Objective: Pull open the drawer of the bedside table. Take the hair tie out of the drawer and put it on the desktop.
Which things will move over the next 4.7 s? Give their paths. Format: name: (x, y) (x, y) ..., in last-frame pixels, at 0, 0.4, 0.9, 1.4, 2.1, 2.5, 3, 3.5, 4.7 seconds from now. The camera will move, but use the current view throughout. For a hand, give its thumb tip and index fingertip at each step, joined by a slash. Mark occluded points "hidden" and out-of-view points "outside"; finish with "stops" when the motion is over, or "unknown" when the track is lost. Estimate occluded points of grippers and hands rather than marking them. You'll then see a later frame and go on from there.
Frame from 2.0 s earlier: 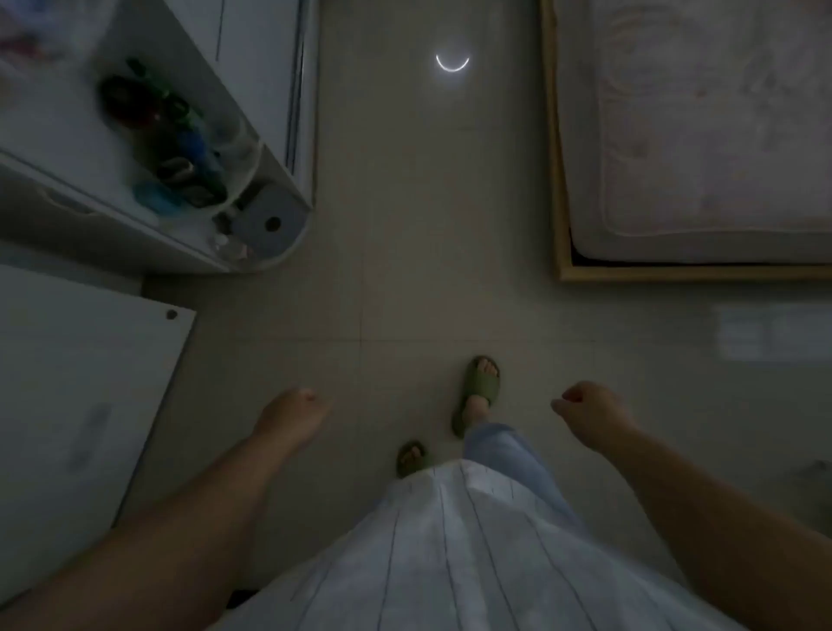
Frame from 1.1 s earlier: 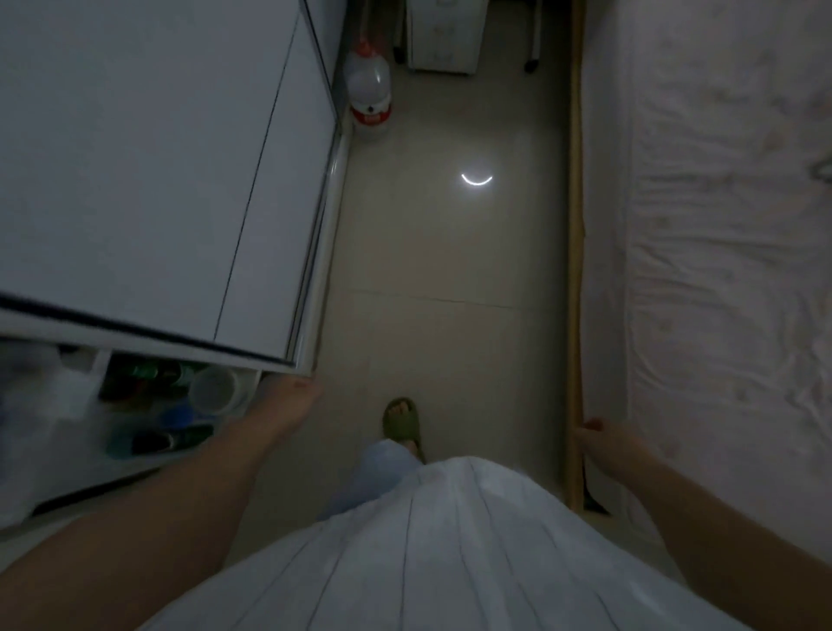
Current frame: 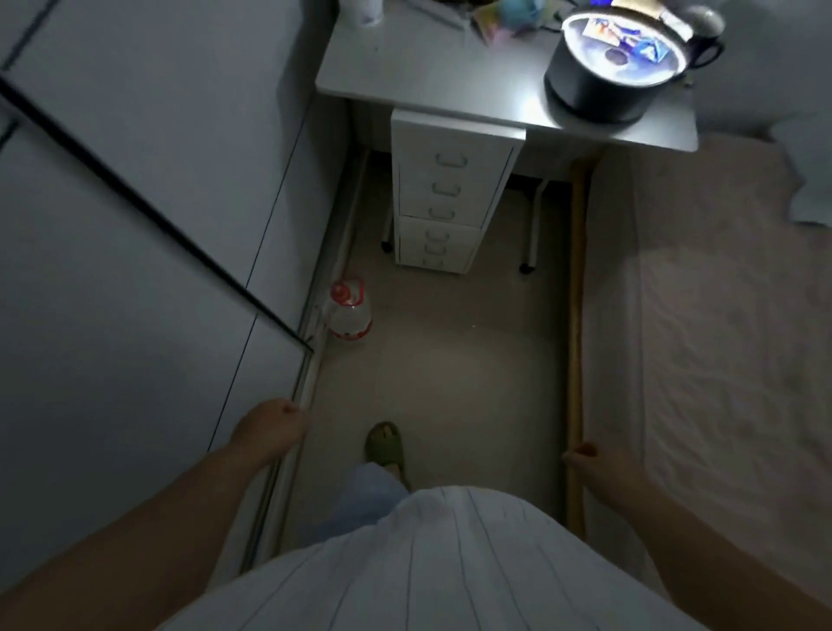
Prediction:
white drawer with metal handle: (454, 154) (454, 154) (454, 154) (454, 154) (442, 152) (449, 163) (446, 174) (445, 182) (448, 168)
left hand: (307, 414)/(303, 420) (357, 286)/(355, 299) (403, 168)/(401, 184) (419, 133)/(424, 138) (436, 147)/(444, 140) (417, 173)/(437, 172) (410, 201)/(428, 199) (407, 220)/(423, 217) (393, 176)/(395, 179)
right hand: (564, 452)/(570, 463) (548, 310)/(552, 317) (526, 158)/(528, 164) (486, 87)/(489, 77) (489, 106)/(486, 92) (497, 124)/(494, 107) (496, 131)/(494, 106) (494, 131)/(495, 108) (492, 194)/(494, 195)

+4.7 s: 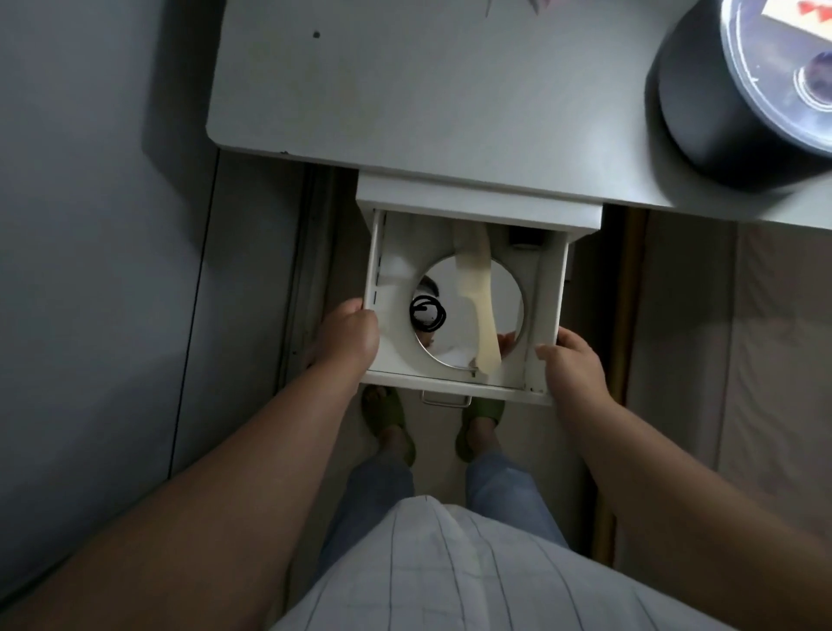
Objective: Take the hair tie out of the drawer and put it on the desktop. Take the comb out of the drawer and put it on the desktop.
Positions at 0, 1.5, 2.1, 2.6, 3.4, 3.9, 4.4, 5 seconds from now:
black hair tie: (426, 312) (418, 322) (430, 133) (422, 111) (379, 92) (356, 88) stops
left hand: (367, 317)/(373, 299) (371, 307)/(368, 313) (368, 304)/(367, 311) (375, 300)/(370, 308) (369, 307)/(361, 315) (368, 306)/(359, 316) (371, 306)/(367, 319) (370, 308)/(365, 322)
right hand: (538, 344)/(539, 325) (428, 309)/(430, 310) (449, 127)/(453, 150) (437, 107)/(443, 121) (379, 94)/(376, 102) (371, 105)/(369, 94) (461, 325)/(472, 329) (465, 329)/(469, 324)

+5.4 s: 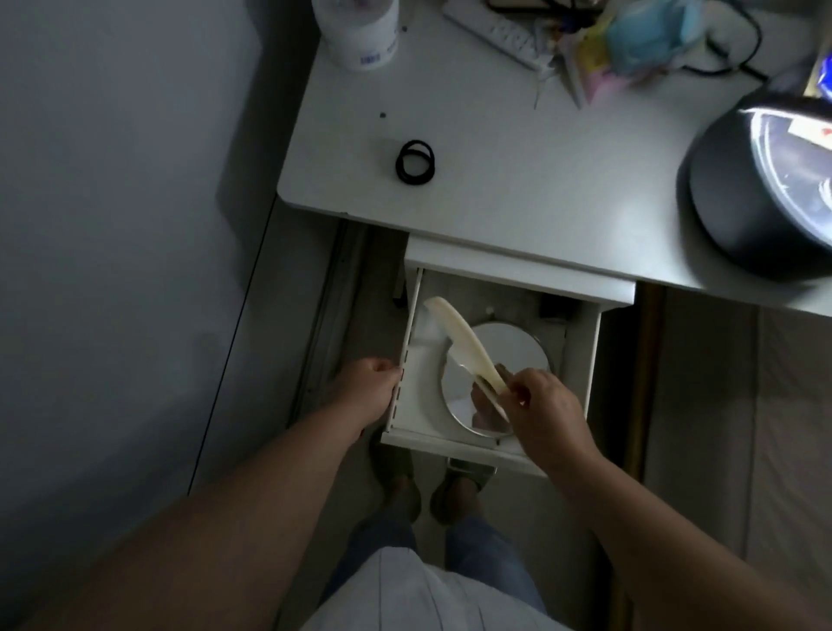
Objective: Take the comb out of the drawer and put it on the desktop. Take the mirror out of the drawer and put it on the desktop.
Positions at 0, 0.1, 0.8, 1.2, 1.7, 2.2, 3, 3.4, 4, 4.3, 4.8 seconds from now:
cream plastic comb: (474, 354) (482, 325) (480, 160) (481, 161) (473, 146) stops
round metal-rimmed mirror: (495, 379) (495, 379) (495, 379) (495, 379) (495, 379) (495, 379) (499, 374) (506, 376) (559, 259) (582, 196) (574, 184)
left hand: (401, 364)/(409, 371) (397, 361)/(409, 378) (402, 362)/(405, 364) (401, 361)/(402, 359) (401, 360)/(401, 361) (396, 353)/(399, 347) (458, 352)/(466, 357) (458, 361)/(455, 343) (490, 257)/(480, 229) (510, 213)/(515, 215) (505, 197)/(509, 209)
right hand: (494, 387)/(499, 389) (494, 367)/(504, 373) (475, 187)/(480, 200) (482, 185)/(492, 199) (453, 188)/(470, 154) (501, 234)/(506, 216) (519, 396)/(519, 391) (535, 404)/(534, 388) (615, 288)/(620, 273) (651, 212)/(660, 194) (642, 184)/(630, 173)

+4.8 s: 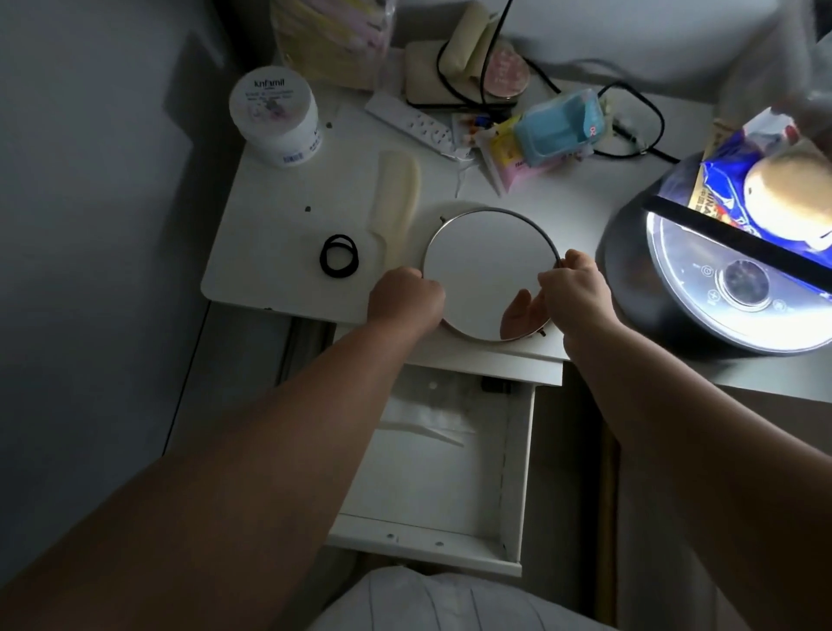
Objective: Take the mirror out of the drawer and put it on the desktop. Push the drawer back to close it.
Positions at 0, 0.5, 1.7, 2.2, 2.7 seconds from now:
white drawer with metal handle: (435, 468) (435, 468) (433, 458) (437, 421) (441, 388)
left hand: (420, 295)/(422, 310) (428, 298)/(430, 312) (308, 486)/(325, 495) (324, 412)/(335, 428) (322, 338)/(342, 352)
right hand: (550, 280)/(541, 265) (549, 275)/(546, 255) (517, 551)/(486, 542) (525, 477)/(500, 476) (535, 405)/(516, 413)

